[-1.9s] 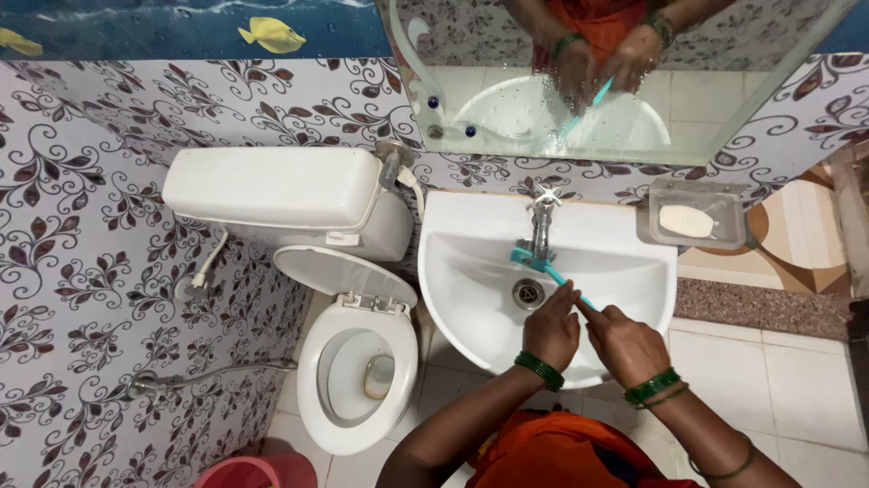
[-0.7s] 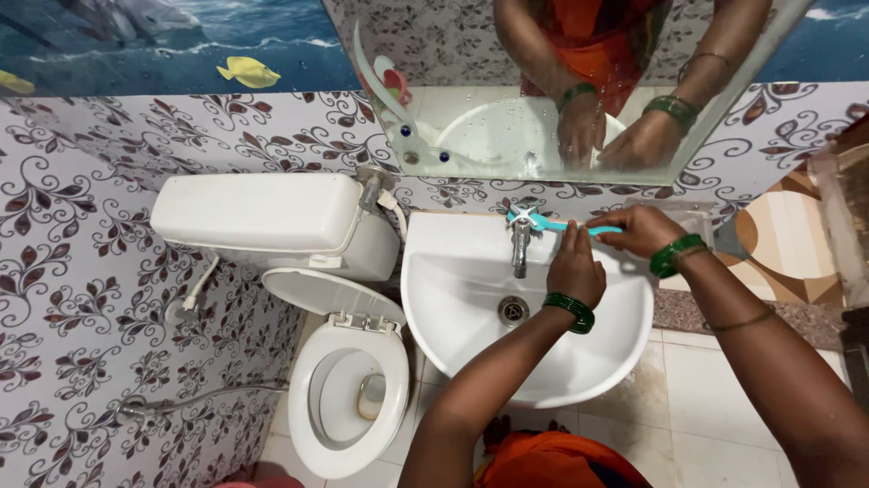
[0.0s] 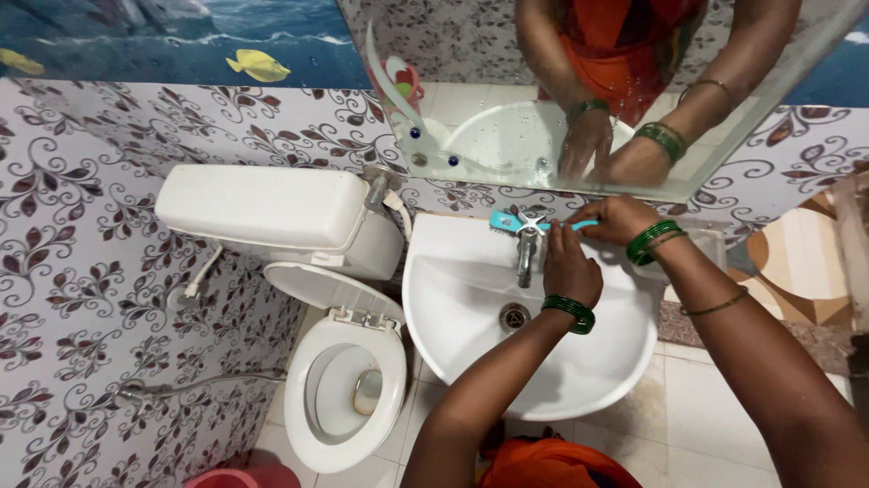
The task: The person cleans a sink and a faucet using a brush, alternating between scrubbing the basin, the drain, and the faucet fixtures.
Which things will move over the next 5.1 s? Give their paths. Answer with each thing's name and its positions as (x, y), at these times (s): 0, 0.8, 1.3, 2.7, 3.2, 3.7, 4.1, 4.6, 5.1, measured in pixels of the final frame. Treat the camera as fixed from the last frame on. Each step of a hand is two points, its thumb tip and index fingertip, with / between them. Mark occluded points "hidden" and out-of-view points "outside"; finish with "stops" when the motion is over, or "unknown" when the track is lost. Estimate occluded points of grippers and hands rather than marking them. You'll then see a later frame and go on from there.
turquoise scrub brush: (546, 226) (543, 226) (560, 233) (556, 230) (605, 242) (582, 243) (580, 267) (652, 284) (610, 277)
left hand: (589, 260)/(565, 223) (592, 262)/(562, 224) (611, 275)/(579, 233) (608, 270)/(575, 226) (653, 297)/(624, 245) (618, 292)/(598, 249) (575, 305)/(579, 283) (644, 320)/(653, 297) (608, 300)/(612, 282)
right hand: (581, 235)/(569, 221) (577, 233)/(568, 220) (593, 244)/(585, 229) (595, 240)/(582, 224) (646, 262)/(639, 246) (611, 264)/(607, 249) (594, 308)/(590, 289) (650, 330)/(653, 300) (622, 317)/(609, 296)

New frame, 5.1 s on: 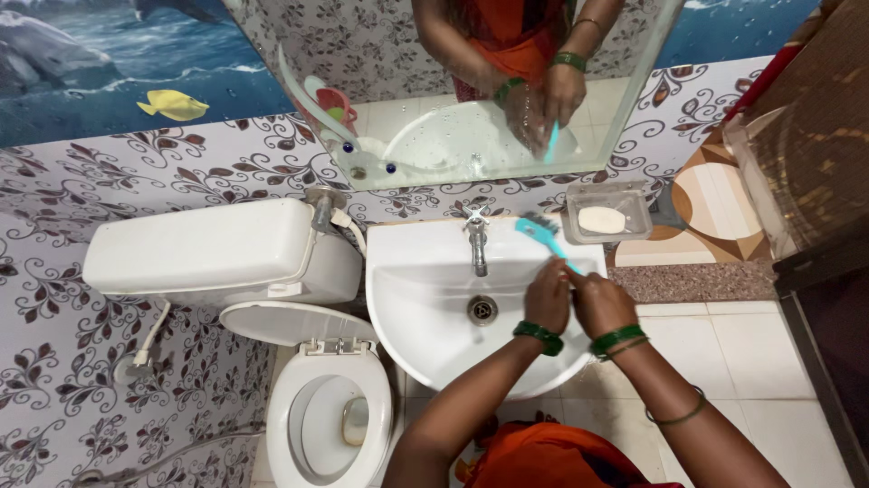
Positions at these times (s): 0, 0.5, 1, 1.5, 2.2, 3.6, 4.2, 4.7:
turquoise scrub brush: (561, 253) (550, 255) (605, 274) (625, 268) (620, 272) (519, 292) (537, 297) (545, 293)
left hand: (562, 275)/(564, 259) (560, 274)/(556, 265) (624, 299)/(614, 288) (646, 293)/(637, 278) (609, 360)/(604, 334) (532, 315)/(534, 306) (552, 311)/(551, 301) (552, 313)/(536, 282)
right hand: (577, 289)/(563, 271) (568, 295)/(567, 292) (619, 317)/(626, 321) (643, 300)/(641, 283) (650, 311)/(645, 280) (542, 345)/(539, 315) (553, 342)/(545, 314) (553, 339)/(550, 310)

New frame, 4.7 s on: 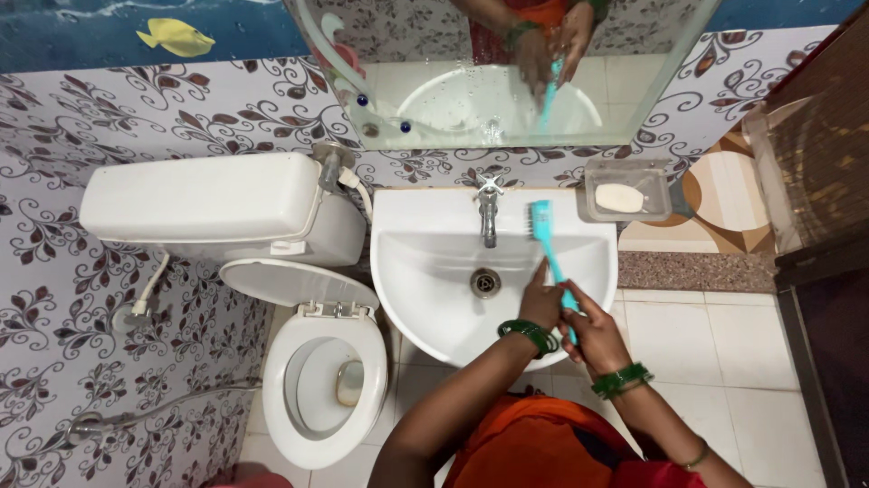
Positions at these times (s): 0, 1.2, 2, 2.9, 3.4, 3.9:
turquoise scrub brush: (555, 268) (529, 235) (552, 256) (532, 228) (529, 231) (529, 258)
left hand: (561, 289)/(545, 258) (539, 252)/(518, 227) (564, 280)/(544, 251) (548, 241)/(524, 217) (547, 246)/(521, 225) (546, 273)/(520, 251)
right hand: (563, 315)/(561, 286) (549, 279)/(545, 252) (575, 310)/(569, 280) (561, 259)/(548, 243) (555, 257)/(544, 248) (558, 293)/(551, 275)

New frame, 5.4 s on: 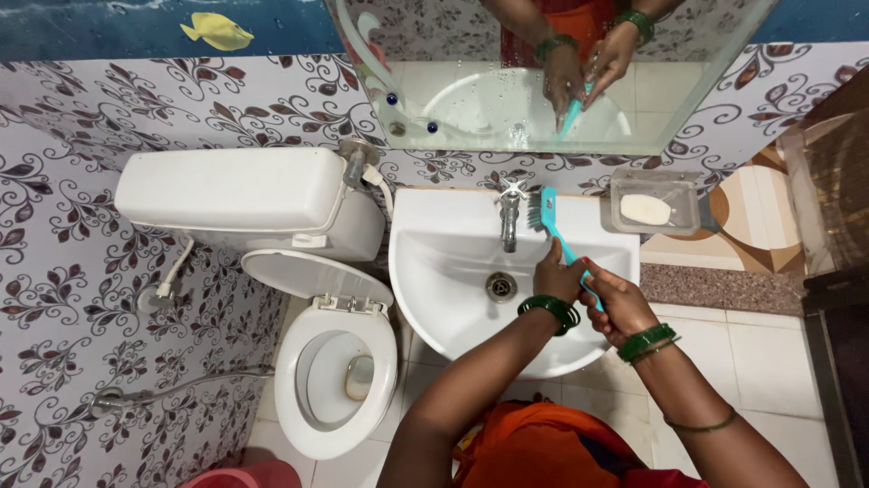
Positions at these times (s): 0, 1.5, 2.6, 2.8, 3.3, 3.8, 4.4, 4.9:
turquoise scrub brush: (566, 251) (543, 250) (564, 254) (562, 256) (530, 272) (542, 274) (564, 288) (496, 303)
left hand: (585, 263)/(554, 241) (553, 260)/(563, 264) (584, 265)/(592, 270) (573, 266)/(582, 273) (538, 273)/(547, 280) (553, 278)/(566, 285) (582, 292)/(590, 297) (525, 297)/(524, 314)
right hand: (589, 277)/(578, 261) (608, 282)/(563, 258) (634, 299)/(591, 267) (616, 302)/(578, 268) (584, 296)/(545, 277) (588, 308)/(553, 281) (580, 317)/(578, 314) (527, 309)/(524, 308)

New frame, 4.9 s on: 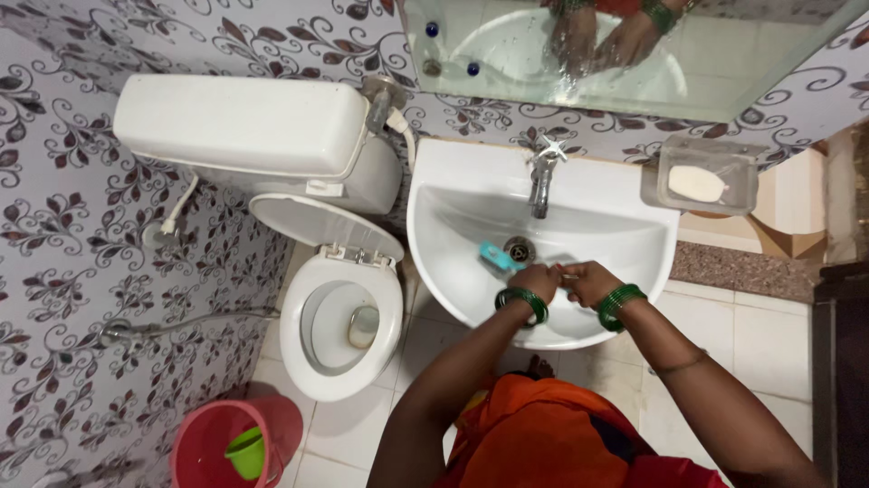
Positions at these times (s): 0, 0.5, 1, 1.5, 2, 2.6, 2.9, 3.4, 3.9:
turquoise scrub brush: (523, 270) (567, 287) (550, 282) (547, 261) (547, 263) (545, 258) (549, 272) (552, 254) (543, 264)
left hand: (556, 266)/(550, 284) (595, 300)/(588, 298) (576, 296)/(569, 285) (561, 282)/(562, 274) (560, 277)/(559, 270) (569, 288)/(555, 254) (571, 304)/(564, 272) (574, 284)/(565, 249) (564, 297)/(555, 268)
right hand: (556, 279)/(551, 277) (610, 299)/(597, 289) (590, 292)/(582, 281) (576, 277)/(576, 267) (577, 280)/(567, 270) (571, 276)/(565, 263) (580, 283)/(577, 275) (576, 274)/(571, 263) (570, 284)/(567, 270)

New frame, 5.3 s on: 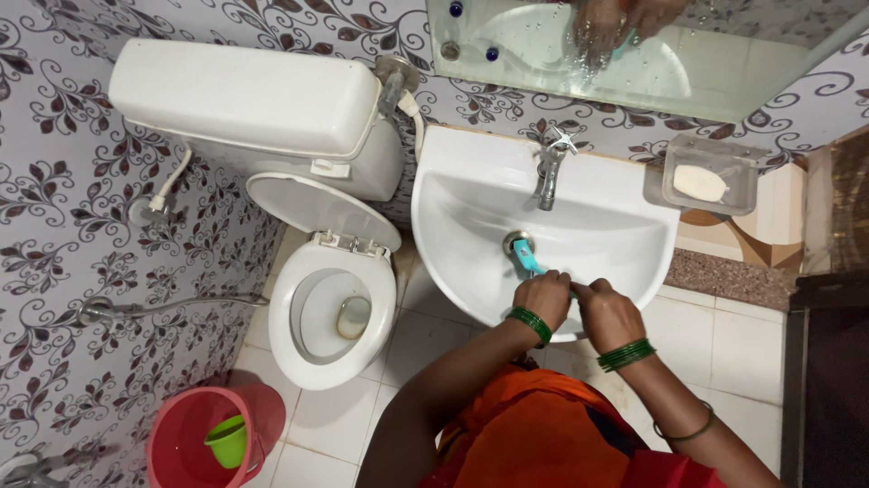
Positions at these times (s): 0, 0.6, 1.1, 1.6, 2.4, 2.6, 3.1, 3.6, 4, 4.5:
turquoise scrub brush: (540, 274) (531, 263) (568, 268) (537, 261) (546, 262) (557, 259) (539, 261) (536, 277) (553, 263) (540, 259)
left hand: (556, 295)/(556, 289) (545, 282)/(546, 278) (584, 287)/(583, 284) (551, 285)/(547, 271) (562, 278)/(560, 265) (575, 276)/(577, 266) (554, 278)/(554, 269) (570, 302)/(563, 291) (569, 278)/(571, 269) (558, 278)/(557, 270)
right hand: (584, 306)/(574, 286) (572, 299)/(561, 276) (604, 299)/(588, 278) (560, 289)/(554, 262) (568, 283)/(566, 275) (584, 283)/(583, 280) (561, 283)/(561, 283) (571, 296)/(572, 300) (580, 283)/(581, 284) (565, 282)/(566, 280)

